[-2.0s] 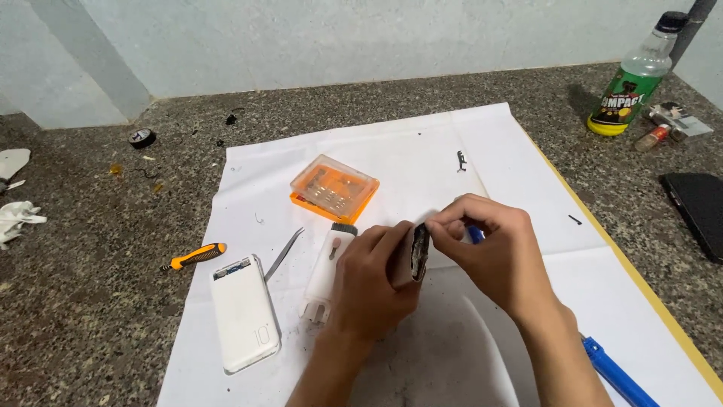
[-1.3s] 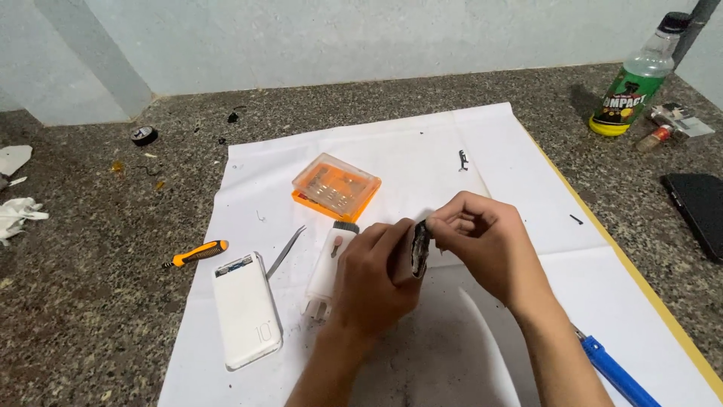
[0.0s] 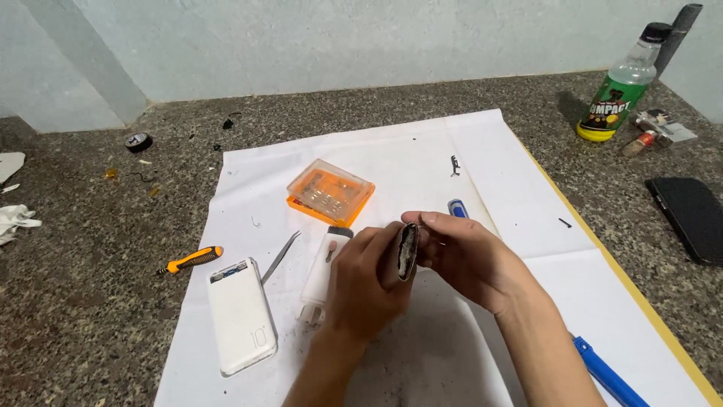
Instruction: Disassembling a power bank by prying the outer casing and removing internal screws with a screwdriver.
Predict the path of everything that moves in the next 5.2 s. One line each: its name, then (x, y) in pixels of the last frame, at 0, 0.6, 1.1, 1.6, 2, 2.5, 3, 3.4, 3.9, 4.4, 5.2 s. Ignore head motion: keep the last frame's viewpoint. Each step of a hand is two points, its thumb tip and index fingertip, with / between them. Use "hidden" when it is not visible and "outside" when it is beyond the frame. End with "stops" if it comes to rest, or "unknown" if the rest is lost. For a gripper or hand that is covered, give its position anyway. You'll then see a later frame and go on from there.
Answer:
right hand: (416, 218)/(394, 221) (418, 226)/(401, 227) (417, 229)/(402, 229) (415, 228)/(400, 228) (415, 227)/(398, 226) (416, 227)/(396, 227) (412, 223)/(401, 236) stops

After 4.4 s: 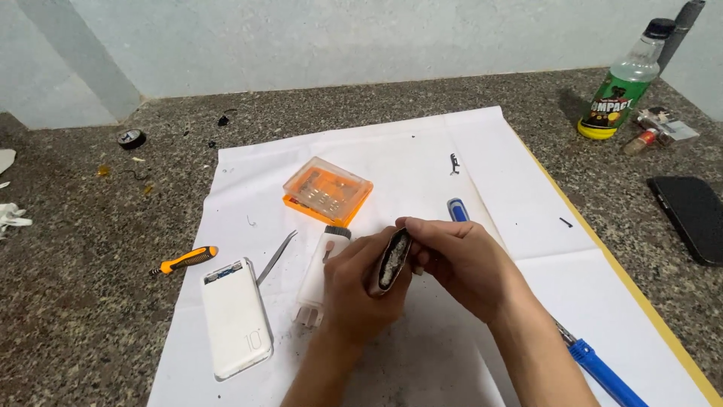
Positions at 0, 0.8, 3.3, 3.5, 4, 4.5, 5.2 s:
rose-gold metal power bank: (391, 263) (390, 261) (373, 241) (366, 239) (371, 279) (370, 271) (384, 291)
blue and grey screwdriver: (459, 211) (459, 211) (459, 211) (459, 211) (470, 228) (437, 277) (423, 295)
left hand: (412, 260)/(403, 224) (414, 261)/(400, 225) (395, 241)/(401, 253) (386, 239)/(397, 246) (397, 274)/(404, 253) (394, 276)/(403, 261) (406, 283)/(422, 284)

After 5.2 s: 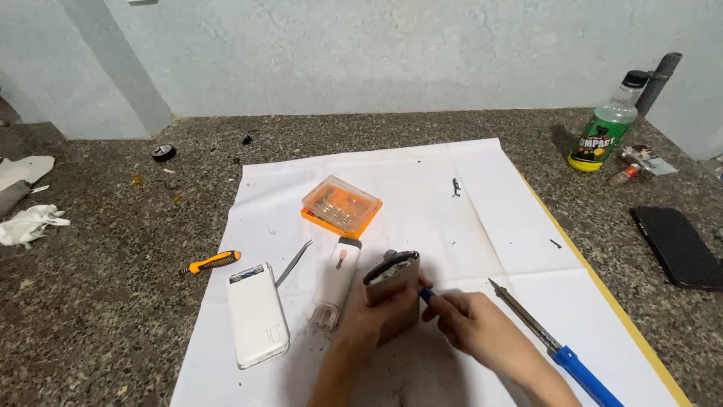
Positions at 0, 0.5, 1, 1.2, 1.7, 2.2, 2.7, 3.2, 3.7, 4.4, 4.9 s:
rose-gold metal power bank: (393, 292) (396, 315) (351, 291) (360, 296) (365, 299) (374, 303) (389, 313) (387, 314) (388, 317) (378, 302) (385, 306)
blue and grey screwdriver: (427, 296) (435, 328) (380, 275) (393, 286) (400, 291) (409, 299) (422, 307) (417, 302) (429, 264) (524, 270) (524, 272)
left hand: (412, 285)/(426, 286) (397, 297)/(392, 281) (349, 264)/(370, 261) (367, 270)/(376, 263) (360, 272)/(381, 268) (376, 280)/(396, 275) (389, 292)/(412, 292) (384, 288)/(417, 277) (395, 300)/(413, 280) (393, 294)/(407, 279) (413, 301)/(420, 287)
right hand: (431, 301)/(426, 327) (446, 347)/(448, 372) unknown

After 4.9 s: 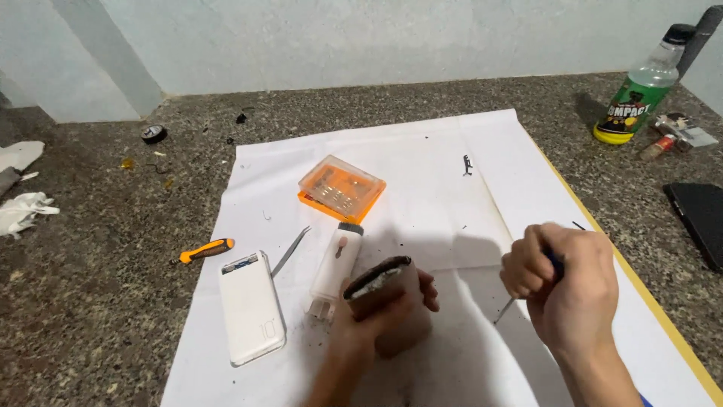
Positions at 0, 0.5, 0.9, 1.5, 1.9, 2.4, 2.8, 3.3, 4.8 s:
rose-gold metal power bank: (386, 303) (394, 299) (397, 255) (389, 249) (386, 240) (391, 252) (391, 245) (394, 297) (403, 299)
blue and grey screwdriver: (548, 267) (575, 265) (595, 265) (564, 270) (563, 269) (529, 269) (569, 284) (577, 305) (562, 200)
left hand: (417, 298)/(425, 281) (425, 291)/(430, 275) (420, 258)/(426, 245) (411, 249)/(416, 249) (411, 254)/(415, 266) (413, 261)/(416, 267) (411, 258)/(415, 266) (420, 296)/(419, 275) (439, 296)/(438, 284)
right hand: (544, 240)/(560, 276) (568, 244)/(584, 278) (594, 246)/(598, 278) (557, 241)/(563, 278) (569, 228)/(560, 281) (535, 224)/(529, 280) (589, 258)/(567, 306) (590, 284)/(557, 279) (524, 195)/(613, 104)

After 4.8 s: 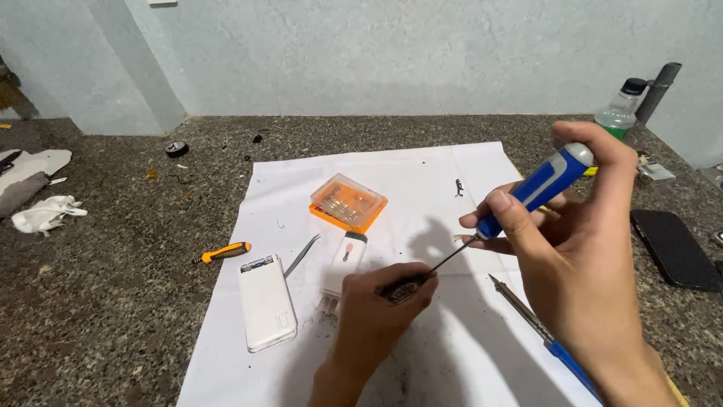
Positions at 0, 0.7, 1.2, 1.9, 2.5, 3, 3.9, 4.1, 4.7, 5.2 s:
blue and grey screwdriver: (522, 200) (499, 196) (470, 195) (469, 215) (479, 199) (482, 209) (446, 251) (464, 236) (446, 228) (452, 228)
right hand: (496, 196)/(554, 136) (491, 198)/(514, 139) (426, 198)/(479, 179) (454, 217)/(493, 202) (465, 231)/(485, 206) (489, 227)/(496, 211) (491, 215)/(512, 233) (494, 221)/(473, 208) (462, 196)/(468, 208) (471, 212)/(474, 204)

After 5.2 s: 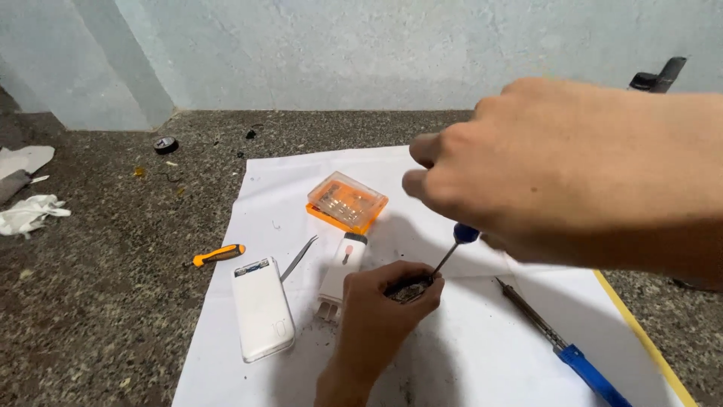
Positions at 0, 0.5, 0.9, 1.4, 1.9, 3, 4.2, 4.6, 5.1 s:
blue and grey screwdriver: (465, 233) (462, 241) (460, 233) (455, 244) (462, 234) (459, 228) (450, 177) (467, 183) (477, 163)
left hand: (439, 284)/(436, 278) (439, 283)/(436, 279) (438, 280)/(436, 276) (437, 279)/(434, 276) (440, 281)/(438, 276) (440, 278)/(433, 270) (433, 268)/(437, 270) (443, 280)/(424, 249) (446, 285)/(434, 278)
right hand: (487, 216)/(490, 207) (481, 200)/(488, 213) (478, 204)/(494, 205) (499, 202)/(509, 210) (474, 215)/(509, 205) (458, 240)/(483, 206) (404, 180)/(391, 134) (440, 114)/(408, 118) (432, 136)/(456, 111)

